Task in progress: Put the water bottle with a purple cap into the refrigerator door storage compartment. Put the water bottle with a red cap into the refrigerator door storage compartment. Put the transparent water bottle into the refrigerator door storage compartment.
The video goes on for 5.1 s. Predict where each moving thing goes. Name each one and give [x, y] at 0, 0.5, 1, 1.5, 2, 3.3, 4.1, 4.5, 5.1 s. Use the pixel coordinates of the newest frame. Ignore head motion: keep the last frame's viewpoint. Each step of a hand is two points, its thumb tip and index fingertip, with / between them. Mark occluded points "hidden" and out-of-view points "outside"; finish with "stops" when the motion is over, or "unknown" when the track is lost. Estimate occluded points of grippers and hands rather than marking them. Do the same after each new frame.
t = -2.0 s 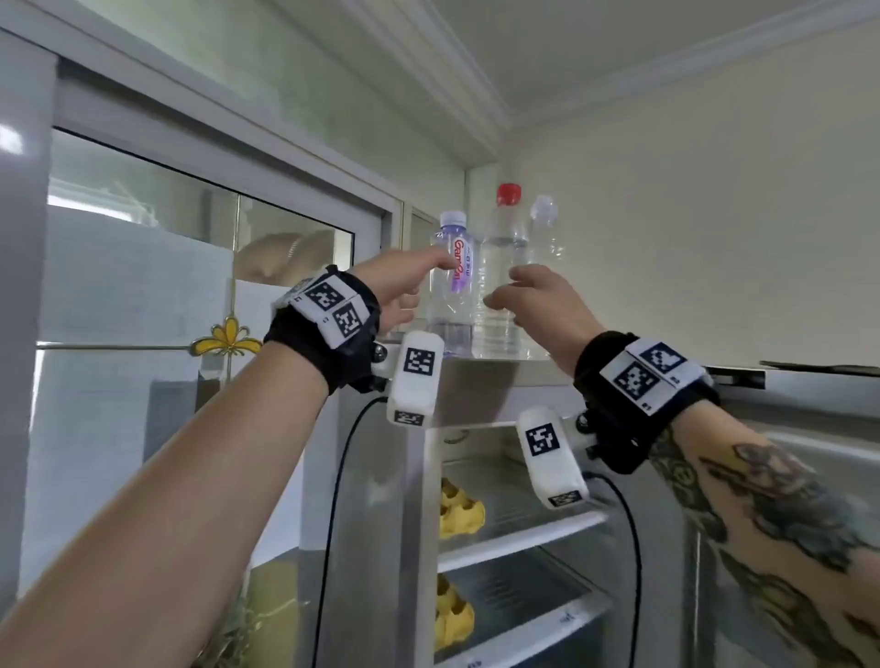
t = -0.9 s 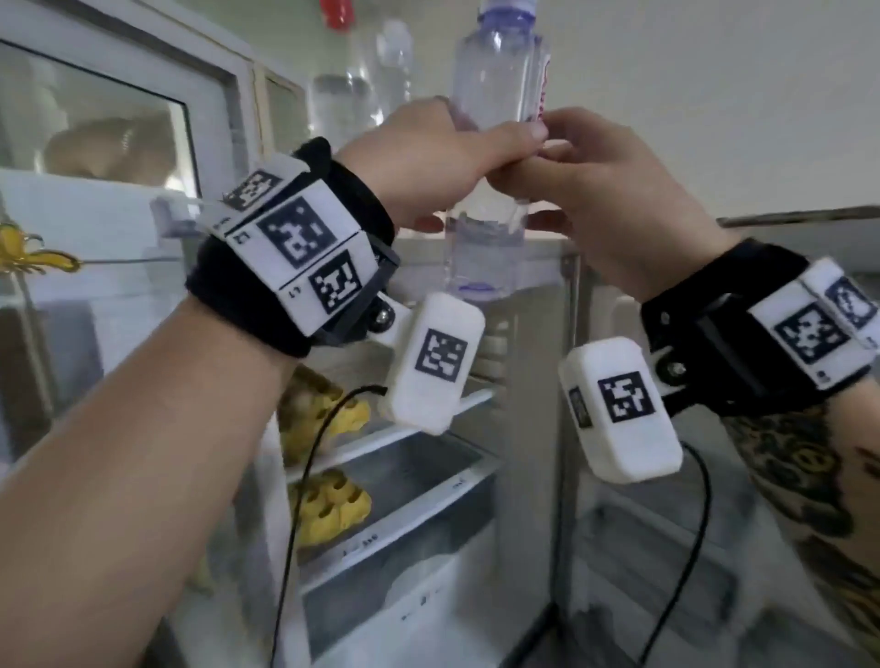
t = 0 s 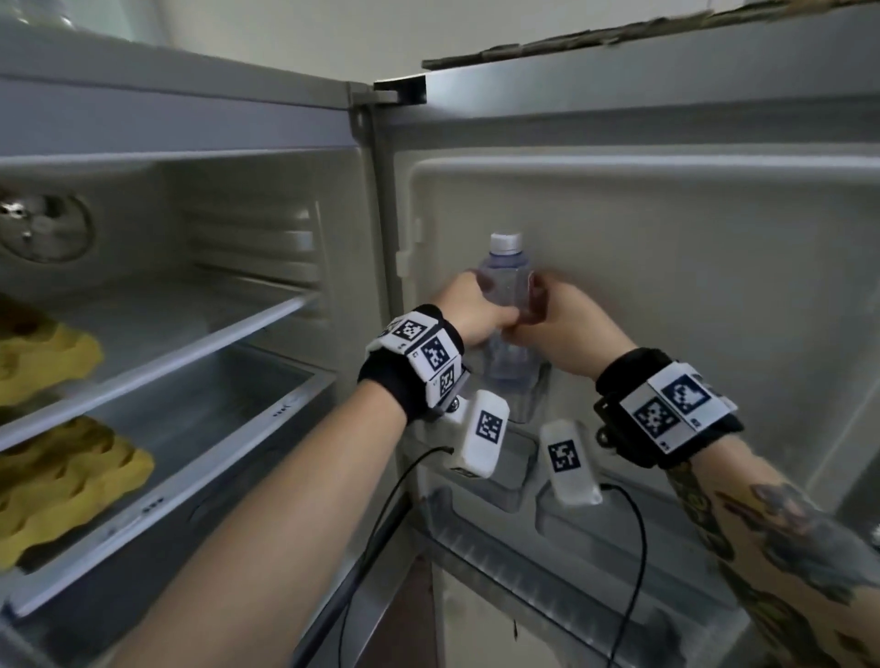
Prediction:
purple-tinted Ganten water bottle: [507, 320] [522, 324] [510, 292] stops
red-capped water bottle: outside outside outside outside outside [417, 200] [444, 266] [441, 266] hidden
left hand: [530, 317]/[499, 294] [550, 324]/[513, 311] [467, 265]/[426, 249] outside outside [454, 221]/[423, 220] [449, 276]/[438, 263] [441, 293]/[421, 251] [301, 113]/[274, 102]
right hand: [513, 334]/[508, 309] [529, 341]/[539, 326] [539, 272]/[563, 224] outside outside [410, 258]/[430, 227] [450, 322]/[451, 300] [440, 296]/[474, 221] [292, 158]/[337, 50]

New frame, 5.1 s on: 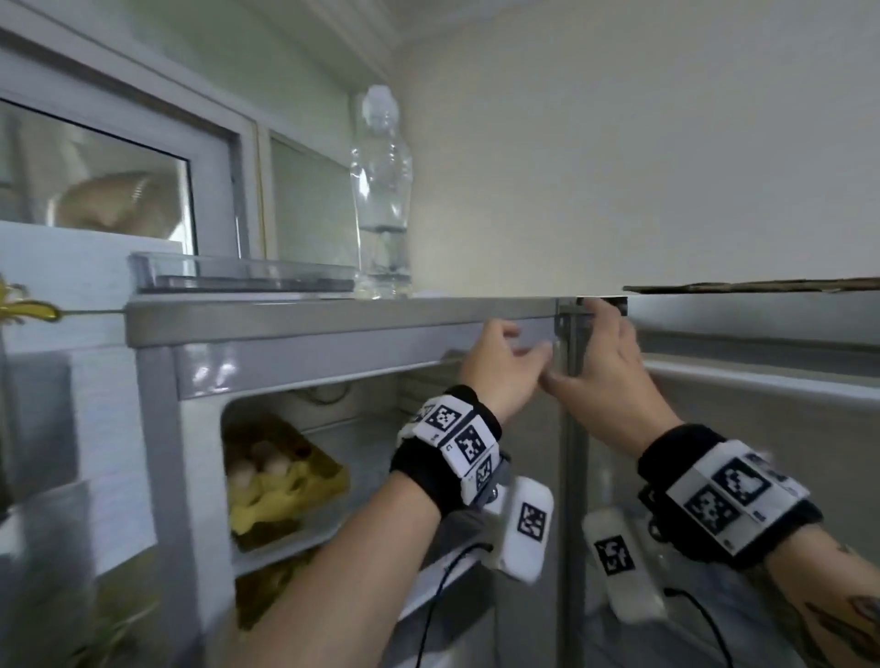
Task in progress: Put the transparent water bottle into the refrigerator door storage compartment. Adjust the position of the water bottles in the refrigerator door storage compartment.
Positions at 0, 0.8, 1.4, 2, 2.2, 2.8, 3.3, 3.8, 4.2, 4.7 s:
purple-tinted Ganten water bottle: [752, 502] [752, 502] [752, 502] [752, 502] [752, 502] [752, 502] [752, 502] [777, 522] [828, 489] [846, 509]
clear bottle with translucent cap: [381, 196] [379, 182] [561, 222] [655, 429] [662, 448] [678, 454] [709, 456] [714, 454] [738, 451] [741, 485]
left hand: [549, 341]/[524, 328] [404, 210]/[379, 230] [605, 235]/[546, 254] [700, 461]/[639, 438] [697, 481]/[641, 448] [716, 494]/[657, 457] [741, 496]/[675, 453] [752, 493]/[680, 456] [775, 488]/[698, 451] [768, 527]/[694, 480]
right hand: [542, 374]/[581, 301] [353, 248]/[396, 235] [541, 295]/[572, 264] [665, 509]/[685, 414] [677, 504]/[698, 413] [699, 510]/[717, 412] [713, 514]/[749, 425] [748, 499]/[799, 469] [797, 474]/[853, 432] [825, 490]/[877, 451]

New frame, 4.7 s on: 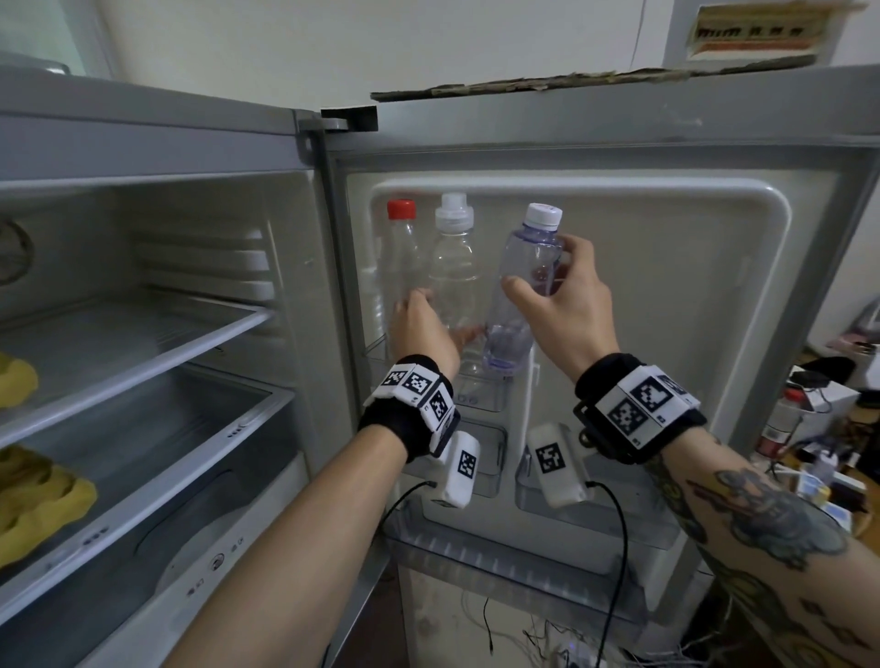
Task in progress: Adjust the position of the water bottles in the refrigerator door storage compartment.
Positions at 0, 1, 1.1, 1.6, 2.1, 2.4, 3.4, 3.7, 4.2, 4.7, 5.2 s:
purple-tinted Ganten water bottle: [523, 289] [504, 291] [504, 291] [502, 293] [503, 288] [519, 286] [406, 295] [410, 290] [416, 285] [420, 289] [429, 287]
clear bottle with translucent cap: [455, 287] [455, 288] [454, 288] [450, 289] [451, 285] [467, 287] [462, 255] stops
left hand: [482, 321]/[434, 296] [439, 342]/[428, 319] [436, 345]/[426, 317] [443, 356]/[446, 354] [459, 341]/[436, 320] [488, 338]/[452, 336] [396, 362]/[397, 342] [413, 355]/[406, 339] [422, 350]/[420, 365] [440, 348]/[424, 369] [431, 350]/[418, 377]
right hand: [511, 277]/[549, 241] [489, 280]/[532, 243] [487, 278]/[534, 243] [485, 280]/[532, 243] [486, 275]/[533, 237] [502, 274]/[548, 236] [388, 292]/[433, 241] [393, 287]/[440, 247] [398, 282]/[448, 247] [403, 286]/[455, 248] [410, 286]/[463, 247]

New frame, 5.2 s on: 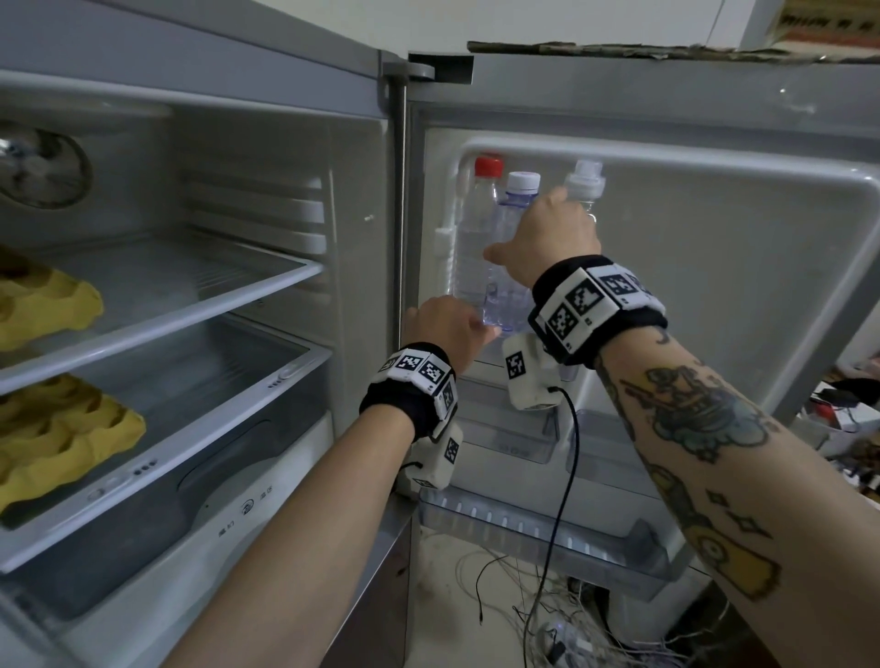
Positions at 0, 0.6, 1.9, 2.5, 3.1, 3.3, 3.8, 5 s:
purple-tinted Ganten water bottle: [512, 253] [508, 260] [529, 262] [517, 263] [522, 260] [523, 258] [524, 261] [530, 263]
clear bottle with translucent cap: [584, 200] [584, 200] [584, 200] [584, 200] [595, 263] [597, 261] [595, 268] [589, 268]
left hand: [495, 321]/[477, 346] [497, 325]/[480, 339] [496, 328]/[480, 323] [522, 309]/[474, 286] [530, 280]/[476, 250] [533, 280]/[478, 248] [530, 285]/[499, 268] [528, 293]/[503, 286]
right hand: [487, 251]/[545, 216] [488, 262]/[533, 224] [507, 280]/[552, 215] [563, 295]/[585, 288] [545, 292]/[583, 271] [542, 292]/[586, 281] [544, 298]/[589, 287] [551, 307]/[582, 293]

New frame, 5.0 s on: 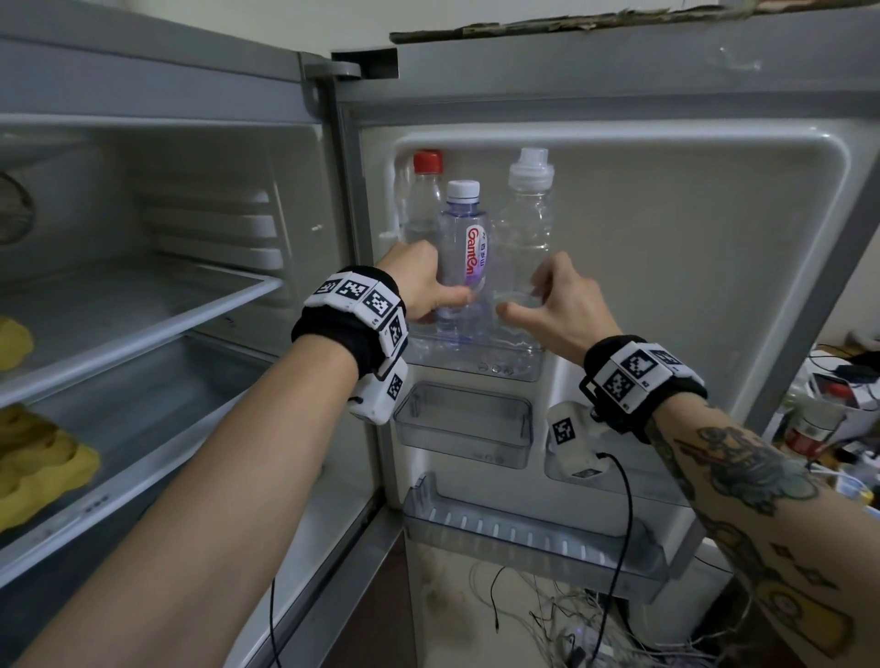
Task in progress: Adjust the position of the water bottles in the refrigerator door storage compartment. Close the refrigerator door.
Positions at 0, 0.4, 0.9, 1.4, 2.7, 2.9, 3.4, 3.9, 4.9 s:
refrigerator door: [584, 306] [584, 306] [584, 306] [584, 306] [600, 338] [600, 351] [604, 606] [113, 512] [182, 381]
left hand: [476, 293]/[454, 287] [478, 297]/[441, 311] [464, 297]/[431, 311] [531, 344]/[531, 339] [806, 462]/[723, 374] [821, 528]/[731, 416] outside/[539, 627] outside outside
right hand: [502, 306]/[537, 288] [495, 307]/[533, 284] [529, 297]/[567, 275] [742, 314]/[786, 307] [846, 360]/[778, 370] [861, 405]/[777, 412] outside outside outside

